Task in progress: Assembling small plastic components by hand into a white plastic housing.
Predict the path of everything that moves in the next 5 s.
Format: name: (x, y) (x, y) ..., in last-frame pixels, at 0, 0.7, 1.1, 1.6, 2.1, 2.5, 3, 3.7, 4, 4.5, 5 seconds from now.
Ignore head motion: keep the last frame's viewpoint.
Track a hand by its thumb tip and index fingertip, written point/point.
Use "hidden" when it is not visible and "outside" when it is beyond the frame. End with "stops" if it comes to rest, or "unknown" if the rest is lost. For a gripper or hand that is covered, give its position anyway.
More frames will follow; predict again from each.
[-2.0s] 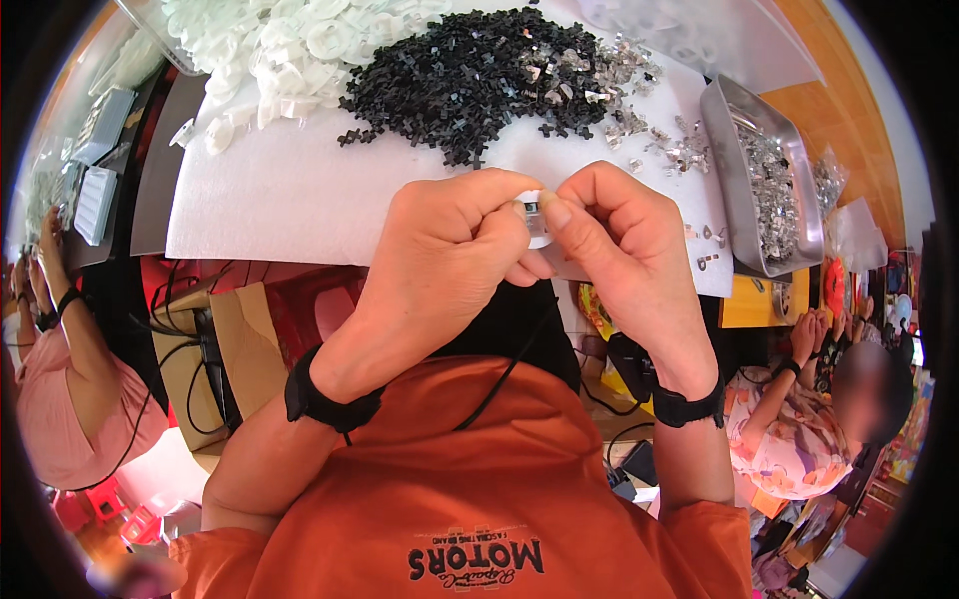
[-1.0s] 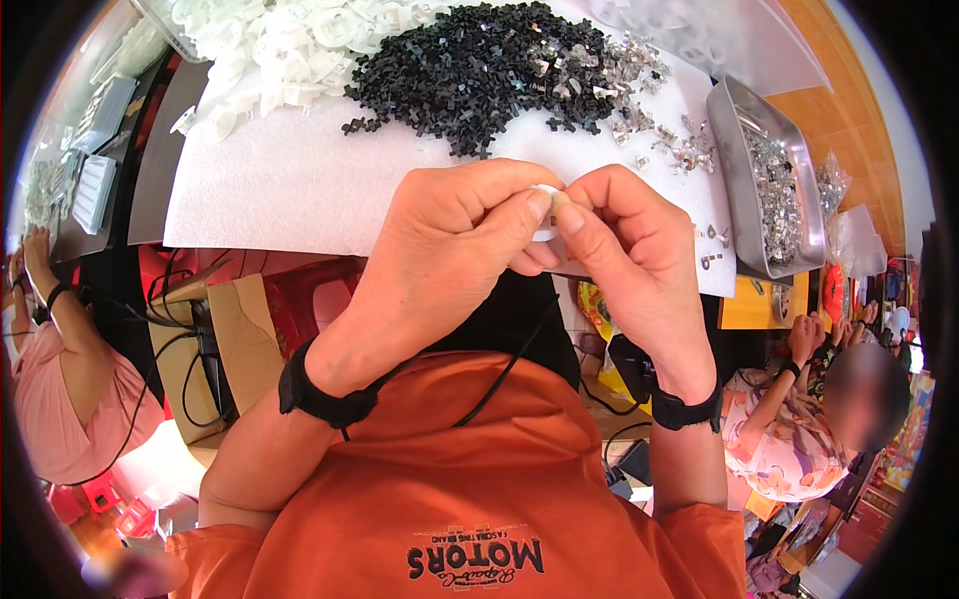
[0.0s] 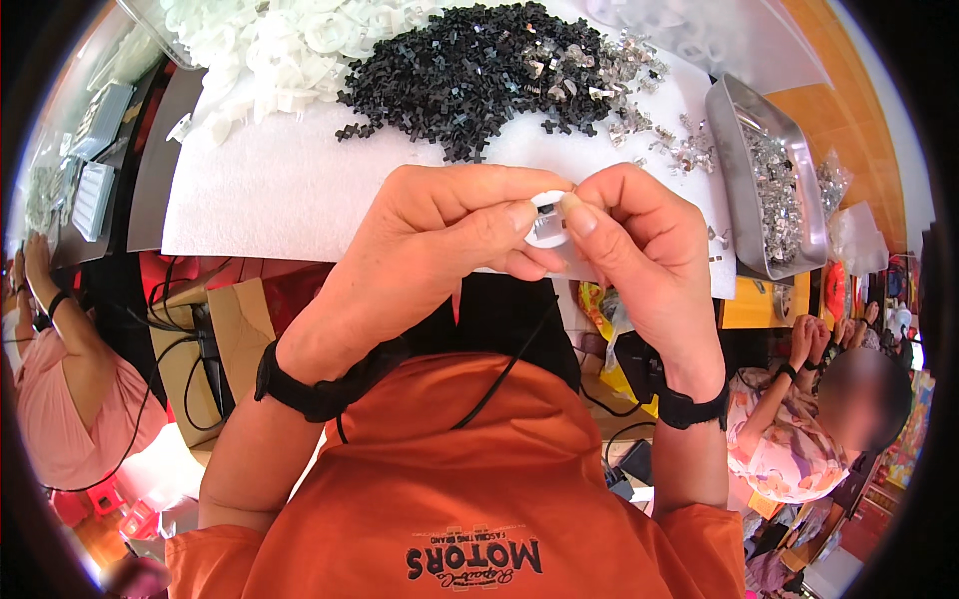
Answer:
round white plastic housing: (548, 219) (546, 188) (535, 189) (526, 201) (537, 193) (541, 192) (537, 200) hidden hidden hidden hidden
left hand: (533, 206)/(562, 189) (540, 218)/(558, 171) (534, 222)/(545, 175) (527, 232)/(539, 183) (537, 219)/(550, 177) (521, 195)/(549, 177) (533, 190)/(554, 186) (535, 204)/(553, 186) (538, 209)/(557, 194) (543, 210)/(564, 202) (554, 221)/(578, 209)
right hand: (564, 215)/(576, 233) (569, 215)/(573, 206) (557, 211)/(561, 206) (550, 225)/(553, 221) (557, 214)/(560, 212) (577, 210)/(587, 205) (556, 201)/(566, 220) (812, 10)/(797, 13) outside (459, 17)/(458, 6) outside

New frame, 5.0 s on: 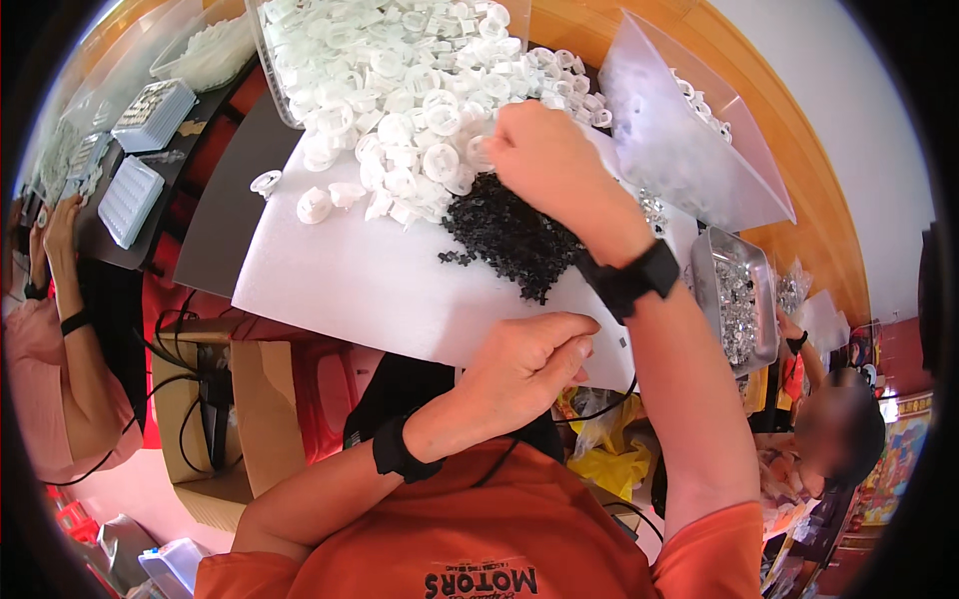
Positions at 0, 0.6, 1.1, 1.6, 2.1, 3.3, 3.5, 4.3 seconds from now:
round white plastic housing: (481, 153) (591, 309) (580, 324) (580, 323) stops
left hand: (585, 343)/(596, 333) (569, 313)/(582, 280) (570, 321)/(586, 311) (581, 332)/(582, 309) (572, 313)/(580, 313) (566, 301)/(580, 308) stops
right hand: (496, 141)/(516, 147) (609, 301)/(609, 322) (594, 334)/(584, 358) (654, 308)/(655, 306) (648, 298)/(648, 297) (577, 329)/(577, 328) (580, 328)/(584, 332) (584, 347)/(581, 332)

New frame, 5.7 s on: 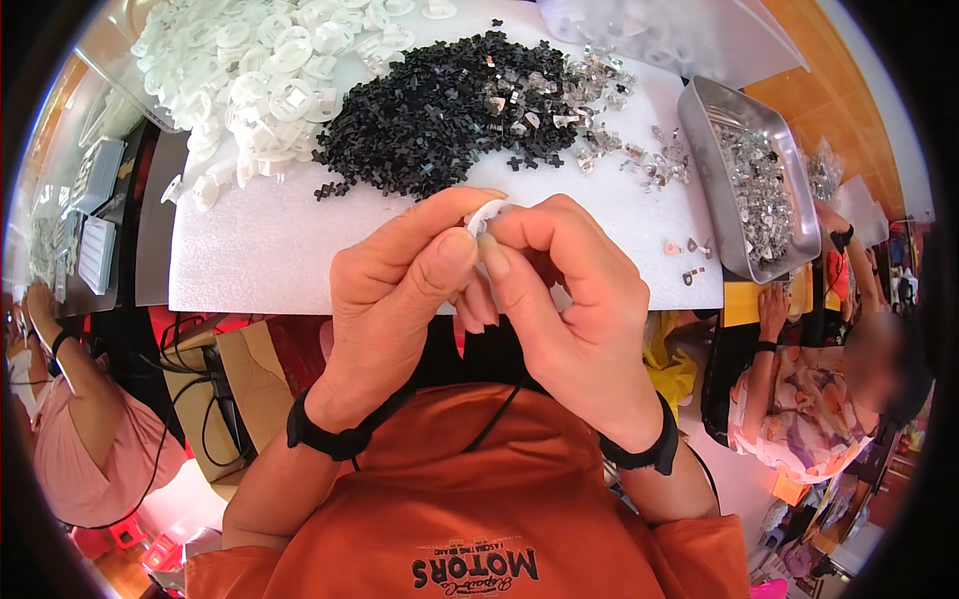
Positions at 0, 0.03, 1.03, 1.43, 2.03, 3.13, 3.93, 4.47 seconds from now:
small silver metal clip: (482, 229) (482, 230) (475, 224) (477, 223) (462, 219) (476, 229) (469, 218) (472, 227)
small black plastic piece: hidden hidden hidden hidden hidden (562, 170) (544, 175) (484, 204)
left hand: (463, 232)/(499, 206) (461, 231)/(498, 205) (434, 213)/(486, 196) (451, 227)/(486, 197) (420, 212)/(468, 185) (435, 218)/(485, 198) (421, 199)/(492, 204) (423, 191)/(485, 232)
right hand: (500, 250)/(499, 248) (501, 252)/(498, 249) (524, 256)/(515, 240) (494, 240)/(508, 251) (626, 196)/(629, 176) (598, 179)/(589, 160) (559, 180)/(569, 175) (502, 214)/(504, 213)

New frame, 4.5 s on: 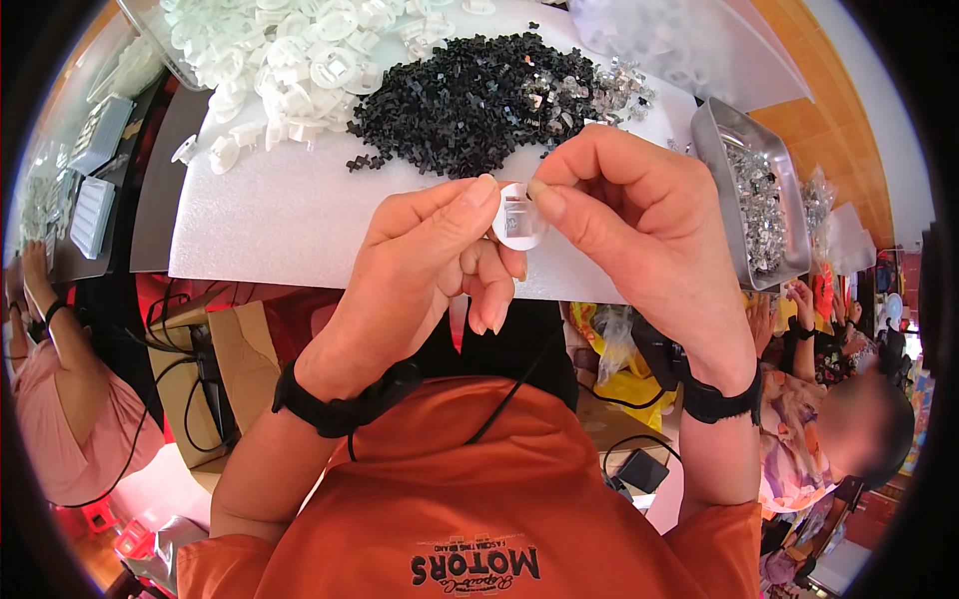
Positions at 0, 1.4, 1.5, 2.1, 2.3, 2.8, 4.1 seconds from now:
round white plastic housing: (518, 217) (525, 222) (525, 223) (527, 231) (534, 239) (537, 250) (545, 213)
small black plastic piece: (529, 193) (521, 205) (521, 206) (527, 220) (529, 224) (532, 240) hidden
left hand: (473, 174)/(525, 221) (494, 170)/(511, 252) (495, 172)/(510, 255) (496, 189)/(536, 220) (515, 206)/(545, 212) (515, 247)/(554, 233) (527, 223)/(555, 191)
right hand: (547, 205)/(547, 204) (531, 197)/(541, 186) (530, 196)/(540, 182) (527, 213)/(533, 196) (559, 224)/(577, 241) (556, 242)/(568, 261) (558, 238)/(566, 224)

